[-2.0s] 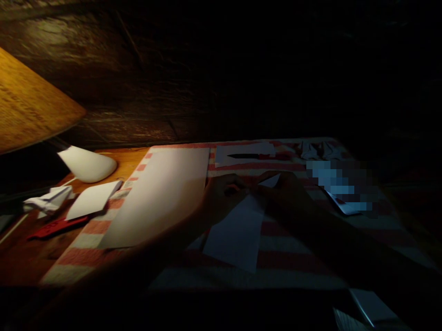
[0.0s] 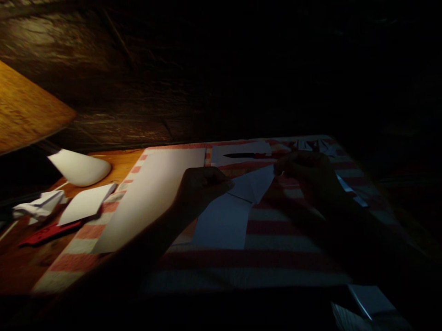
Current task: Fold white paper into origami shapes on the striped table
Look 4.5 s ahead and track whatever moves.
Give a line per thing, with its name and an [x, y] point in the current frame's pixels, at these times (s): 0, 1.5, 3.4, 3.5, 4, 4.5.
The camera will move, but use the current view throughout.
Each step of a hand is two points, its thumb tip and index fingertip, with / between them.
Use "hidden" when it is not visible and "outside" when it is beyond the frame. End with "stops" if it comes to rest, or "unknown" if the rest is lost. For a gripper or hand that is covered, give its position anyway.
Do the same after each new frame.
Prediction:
creased white paper sheet: [231, 207] [249, 247] [248, 194] [246, 193] [241, 196] [243, 211]
left hand: [235, 184]/[228, 190] [248, 199]/[243, 201] [240, 192]/[234, 172] [243, 193]/[236, 169] [227, 172]/[225, 185] [239, 187]/[239, 182]
right hand: [279, 165]/[280, 168] [247, 191]/[255, 196] [259, 172]/[265, 183] [261, 171]/[260, 181] [251, 198]/[247, 190] [250, 191]/[247, 193]

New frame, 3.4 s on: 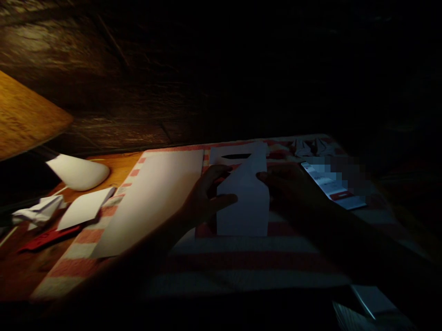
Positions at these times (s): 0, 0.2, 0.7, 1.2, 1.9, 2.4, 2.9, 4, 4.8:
creased white paper sheet: [246, 196] [244, 195] [239, 198] [242, 214] [244, 214] [241, 221] [236, 223] [243, 201] [250, 230]
left hand: [238, 194]/[232, 174] [241, 195]/[234, 171] [225, 174]/[223, 187] [236, 189]/[237, 184] [237, 185]/[237, 181] [233, 186]/[232, 183] unknown
right hand: [256, 174]/[263, 184] [258, 173]/[257, 182] [249, 200]/[245, 192] [248, 192]/[245, 194] [248, 190]/[247, 184] [249, 193]/[254, 193] [239, 210]/[226, 186] [252, 182]/[260, 191] [248, 188]/[255, 195]

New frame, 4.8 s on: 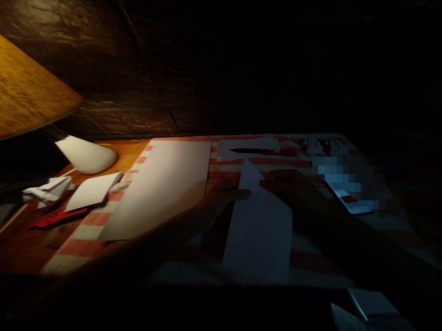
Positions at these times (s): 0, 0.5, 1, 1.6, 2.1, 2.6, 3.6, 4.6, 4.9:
creased white paper sheet: [258, 225] [263, 228] [256, 224] [244, 208] [245, 210] [245, 215] [256, 196] [261, 198] [263, 198]
left hand: [255, 195]/[255, 193] [255, 185]/[253, 185] [236, 162]/[234, 172] [243, 173]/[235, 177] [220, 157]/[217, 161] [211, 153]/[210, 156] [227, 182]/[234, 160] [207, 150]/[218, 154] [200, 142]/[217, 152]
right hand: [259, 183]/[265, 190] [253, 188]/[266, 196] [251, 189]/[264, 199] [251, 189]/[264, 202] [253, 190]/[267, 202] [252, 192]/[268, 205] [257, 182]/[258, 181] unknown

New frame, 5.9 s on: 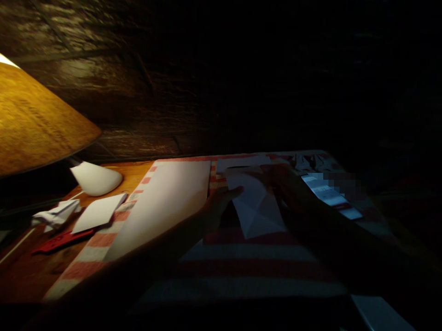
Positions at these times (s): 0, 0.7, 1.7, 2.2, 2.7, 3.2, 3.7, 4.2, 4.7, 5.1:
creased white paper sheet: [256, 202] [248, 210] [250, 222] [250, 223] [249, 226] [249, 211] [250, 212] [259, 207] [259, 210] [258, 214]
left hand: [246, 189]/[247, 190] [241, 185]/[248, 181] [231, 176]/[239, 178] [237, 180]/[237, 177] [236, 180]/[238, 177] [247, 189]/[244, 186] [246, 189]/[242, 198] [246, 191]/[244, 197] [245, 196]/[243, 202] [247, 197]/[243, 204]
right hand: [260, 168]/[258, 170] [251, 198]/[251, 182] [251, 196]/[247, 185] [248, 202]/[245, 195] [247, 197]/[251, 189] [252, 190]/[255, 192] [253, 191]/[251, 187] [259, 182]/[257, 186] [255, 186]/[253, 189] [254, 194]/[255, 190]

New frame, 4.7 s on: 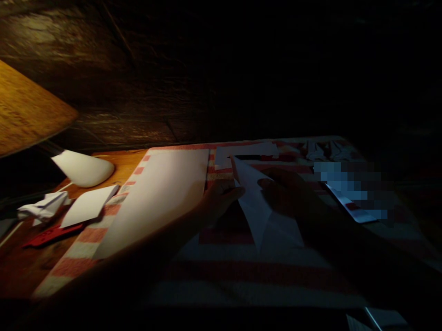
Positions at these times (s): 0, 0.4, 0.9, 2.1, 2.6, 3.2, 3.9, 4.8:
left hand: [246, 191]/[245, 197] [249, 191]/[244, 199] [250, 191]/[247, 200] [246, 192]/[237, 205] [246, 192]/[237, 204] [244, 188]/[242, 199] [244, 185]/[239, 196] [244, 191]/[238, 191]
right hand: [258, 181]/[257, 183] [257, 189]/[259, 184] [256, 186]/[257, 191] [259, 198]/[257, 189] [261, 191]/[261, 193] [269, 195]/[266, 188] [272, 192]/[272, 184] [270, 194]/[270, 186]

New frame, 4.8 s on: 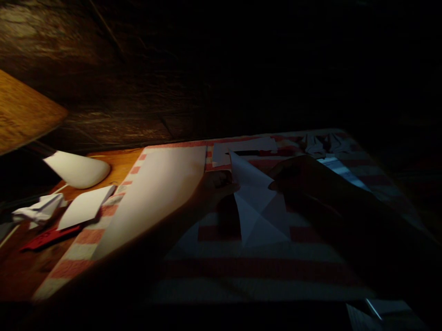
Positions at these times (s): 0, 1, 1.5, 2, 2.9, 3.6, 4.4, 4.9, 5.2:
creased white paper sheet: [258, 204] [256, 205] [257, 205] [256, 206] [274, 249] [268, 245] [268, 243] [264, 242] [263, 241]
left hand: [242, 188]/[236, 188] [244, 187]/[243, 188] [243, 187]/[243, 185] [244, 188]/[242, 188] [266, 222]/[264, 222] [264, 217]/[257, 219] [269, 215]/[262, 223] [269, 212]/[265, 217] [269, 212]/[262, 219]
right hand: [269, 189]/[269, 181] [267, 189]/[266, 181] [267, 188]/[267, 181] [267, 190]/[265, 181] [255, 189]/[263, 192] [259, 186]/[268, 186] [256, 188]/[266, 188] [255, 186]/[265, 187] [254, 186]/[269, 188]

